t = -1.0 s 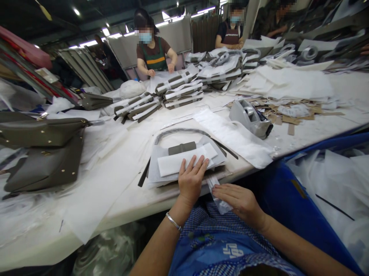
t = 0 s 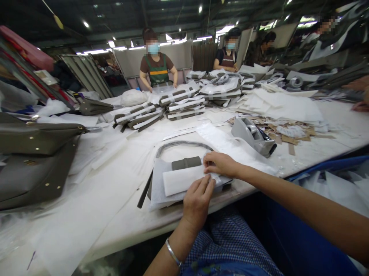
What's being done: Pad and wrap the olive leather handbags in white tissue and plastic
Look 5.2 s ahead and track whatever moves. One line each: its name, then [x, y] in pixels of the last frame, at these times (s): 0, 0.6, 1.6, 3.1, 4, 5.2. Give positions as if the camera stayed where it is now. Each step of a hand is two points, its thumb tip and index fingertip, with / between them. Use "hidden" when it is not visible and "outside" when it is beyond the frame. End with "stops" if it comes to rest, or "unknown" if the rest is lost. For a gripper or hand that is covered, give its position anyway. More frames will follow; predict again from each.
left hand: [210, 188]/[214, 179] [206, 188]/[213, 177] [205, 188]/[214, 177] [212, 187]/[213, 177] [211, 189]/[216, 180] [175, 198]/[184, 185]
right hand: [205, 170]/[207, 168] [264, 129]/[265, 133] [280, 149]/[278, 153] [214, 174]/[214, 173] [205, 167]/[204, 159] [212, 188]/[206, 184]

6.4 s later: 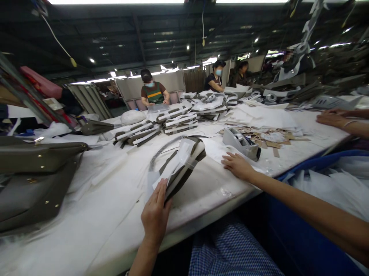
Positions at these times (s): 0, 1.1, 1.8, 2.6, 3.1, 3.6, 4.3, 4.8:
olive handbag wrapped in white tissue: [176, 169] [184, 163] [195, 184] [195, 181] [199, 176] [199, 178] [198, 182] [198, 182]
white tissue strip: [187, 153] [201, 149] hidden hidden [221, 169] [219, 169] stops
white tissue strip: [219, 153] hidden [172, 168] [173, 165] [182, 189] [191, 203] [196, 205] [199, 212]
left hand: [166, 197]/[165, 180] [177, 188]/[179, 173] [203, 204]/[206, 192] [200, 203]/[203, 190] [197, 206]/[200, 194] [194, 208]/[190, 197] [193, 209]/[194, 194] [194, 210]/[195, 196]
right hand: [225, 165]/[221, 163] [180, 197]/[175, 189] [168, 170]/[172, 167] [166, 161]/[168, 164] [187, 186]/[180, 188] [202, 200]/[191, 202] [181, 179]/[180, 178] [210, 204]/[200, 200]

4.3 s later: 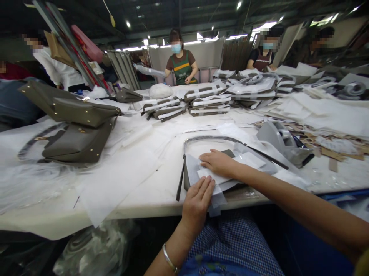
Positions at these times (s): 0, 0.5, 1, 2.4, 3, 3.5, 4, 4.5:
olive handbag wrapped in white tissue: [222, 170] [222, 170] [230, 172] [228, 169] [227, 169] stops
white tissue strip: [251, 161] [251, 161] [257, 167] [253, 165] stops
white tissue strip: [214, 192] [216, 198] [216, 194] [210, 182] [221, 222] [227, 215] [211, 181] [211, 177]
right hand: [201, 162]/[199, 161] [230, 196]/[220, 188] [221, 209]/[214, 209] [228, 202]/[219, 200] [224, 214]/[215, 212] [236, 211]/[223, 210] [208, 176]/[210, 177] [207, 167]/[208, 167]

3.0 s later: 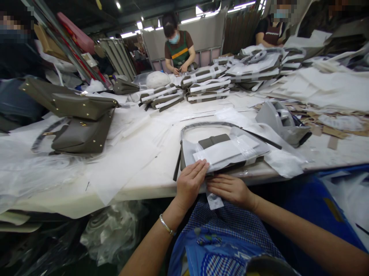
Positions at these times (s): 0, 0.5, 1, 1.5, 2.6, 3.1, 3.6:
white tissue strip: [213, 198] [217, 190] [204, 163] stops
left hand: [204, 174]/[211, 164] [203, 173]/[209, 165] [201, 172]/[203, 166] [202, 172]/[204, 163] stops
right hand: [216, 191]/[208, 190] [225, 187]/[212, 186] [202, 159]/[203, 160] [202, 151]/[203, 151] unknown

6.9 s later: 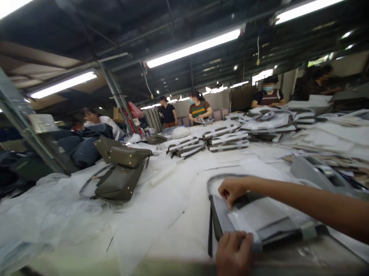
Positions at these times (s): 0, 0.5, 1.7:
left hand: [247, 243]/[251, 236] [248, 244]/[254, 236] [258, 250]/[262, 237]
right hand: [231, 212]/[228, 202] [235, 221]/[221, 196] [228, 195]/[226, 199]

